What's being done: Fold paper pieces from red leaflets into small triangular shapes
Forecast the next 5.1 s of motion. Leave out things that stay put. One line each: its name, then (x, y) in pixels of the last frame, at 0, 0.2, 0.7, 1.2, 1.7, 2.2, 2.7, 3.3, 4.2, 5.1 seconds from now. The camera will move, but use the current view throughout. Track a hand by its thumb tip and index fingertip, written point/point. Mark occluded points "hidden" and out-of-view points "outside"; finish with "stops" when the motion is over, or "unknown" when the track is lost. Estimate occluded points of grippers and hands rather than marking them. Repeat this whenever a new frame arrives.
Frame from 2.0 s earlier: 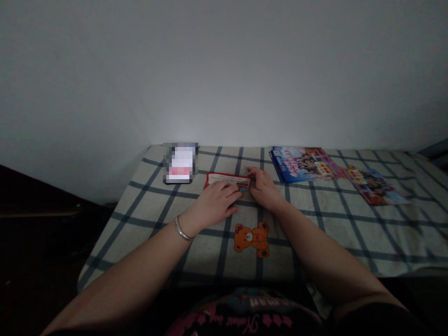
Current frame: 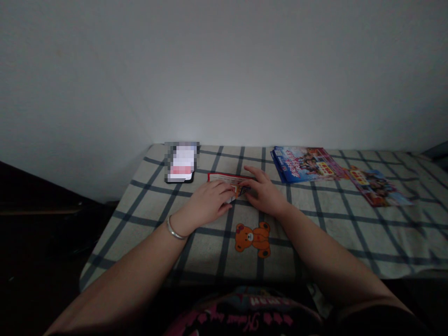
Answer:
left hand: (230, 205)/(235, 195) (231, 207)/(236, 195) (229, 210)/(236, 182) (229, 204)/(232, 176) (232, 202)/(233, 178) (234, 202)/(232, 176) (225, 190)/(231, 181) (222, 187)/(234, 175) (216, 188)/(231, 178) (227, 189)/(228, 189)
right hand: (249, 194)/(241, 186) (248, 189)/(241, 181) (247, 189)/(240, 171) (248, 190)/(241, 172) (246, 191)/(240, 176) (245, 188)/(241, 188) (247, 186)/(245, 186) (250, 184)/(247, 176) (240, 195)/(232, 185) (241, 198)/(232, 190)

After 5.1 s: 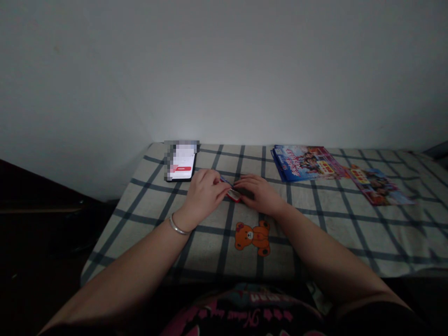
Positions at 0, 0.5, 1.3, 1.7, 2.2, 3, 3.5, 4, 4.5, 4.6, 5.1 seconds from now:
folded red and blue leaflet paper: (229, 189) (229, 183) (233, 186) (235, 187) (237, 187) (237, 187) (237, 189) (236, 188) (235, 186) (236, 183) (237, 180)
left hand: (227, 188)/(228, 188) (226, 193)/(231, 183) (230, 192)/(229, 185) (226, 189)/(232, 189) (228, 192)/(238, 187) (228, 193)/(239, 186) (228, 193)/(239, 189) (227, 190)/(235, 187) (227, 188)/(227, 185) (225, 188)/(226, 185) (219, 183)/(224, 177)
right hand: (240, 196)/(232, 189) (243, 199)/(235, 188) (248, 185)/(244, 185) (248, 184)/(244, 185) (247, 186)/(247, 186) (244, 190)/(242, 190) (247, 187)/(249, 187) (243, 189)/(239, 186) (245, 187)/(242, 188) (246, 186)/(244, 187) (252, 181)/(250, 183)

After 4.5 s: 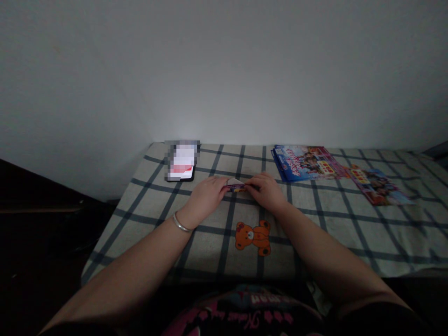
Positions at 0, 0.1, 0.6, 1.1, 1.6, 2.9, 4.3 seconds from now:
folded red and blue leaflet paper: (235, 186) (236, 183) (237, 180) (237, 180) (233, 176) (246, 176) (249, 174)
left hand: (227, 188)/(227, 185) (226, 188)/(226, 185) (219, 183)/(224, 177) (236, 205)/(243, 189) (233, 197)/(234, 182) (231, 205)/(238, 200) (234, 204)/(240, 198)
right hand: (245, 186)/(242, 188) (246, 185)/(244, 187) (253, 181)/(251, 183) (251, 184)/(250, 179) (248, 188)/(243, 188) (246, 192)/(243, 192) (244, 187)/(242, 185)

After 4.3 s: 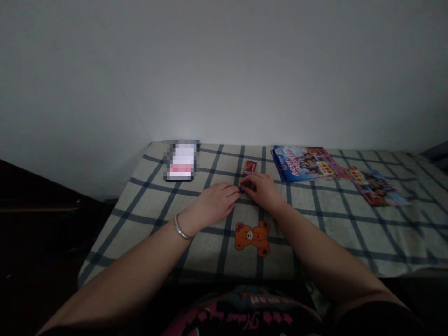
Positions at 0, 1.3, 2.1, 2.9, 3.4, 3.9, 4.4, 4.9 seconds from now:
folded red and blue leaflet paper: (249, 175) (247, 176) (246, 177) (242, 178) (233, 182) (234, 181) (244, 182) (241, 175)
left hand: (234, 204)/(240, 198) (239, 204)/(243, 195) (233, 203)/(235, 200) (236, 201)/(239, 195) (233, 194)/(231, 176) (231, 191)/(236, 176) (232, 193)/(244, 184) (226, 186)/(233, 174)
right hand: (244, 187)/(242, 185) (251, 188)/(246, 167) (250, 187)/(247, 166) (249, 190)/(249, 175) (246, 191)/(241, 179) (245, 190)/(240, 179) (251, 179)/(252, 163) (256, 180)/(251, 180)

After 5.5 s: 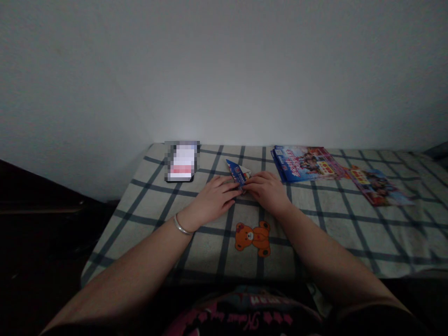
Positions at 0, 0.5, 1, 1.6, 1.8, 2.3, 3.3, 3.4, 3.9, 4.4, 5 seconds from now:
left hand: (233, 201)/(242, 194) (233, 209)/(240, 201) (232, 208)/(237, 205) (234, 207)/(240, 202) (234, 206)/(243, 200) (237, 207)/(244, 197) (234, 206)/(238, 202) stops
right hand: (246, 190)/(242, 189) (247, 195)/(244, 197) (245, 193)/(244, 194) (244, 191)/(245, 192) (245, 191)/(244, 190) (247, 189)/(244, 174) (247, 189)/(243, 173) (246, 189)/(243, 173) (247, 189)/(244, 172) (247, 191)/(244, 170) (255, 188)/(246, 168)

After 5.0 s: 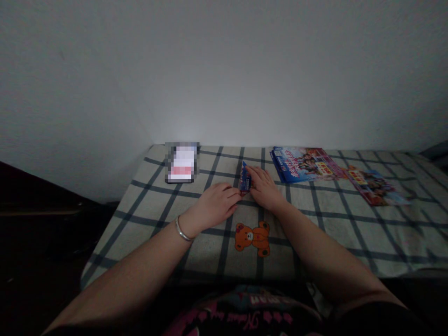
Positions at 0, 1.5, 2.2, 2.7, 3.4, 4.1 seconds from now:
folded red and blue leaflet paper: (245, 178) (236, 179) (240, 181) (240, 181) (239, 186) (237, 189)
left hand: (236, 206)/(240, 200) (236, 201)/(237, 179) (237, 198)/(245, 175) (234, 193)/(240, 173) (228, 186)/(236, 170) (226, 187)/(240, 180)
right hand: (254, 189)/(246, 169) (243, 193)/(241, 167) (241, 193)/(240, 169) (243, 192)/(238, 170) (248, 188)/(236, 174) (253, 187)/(238, 180)

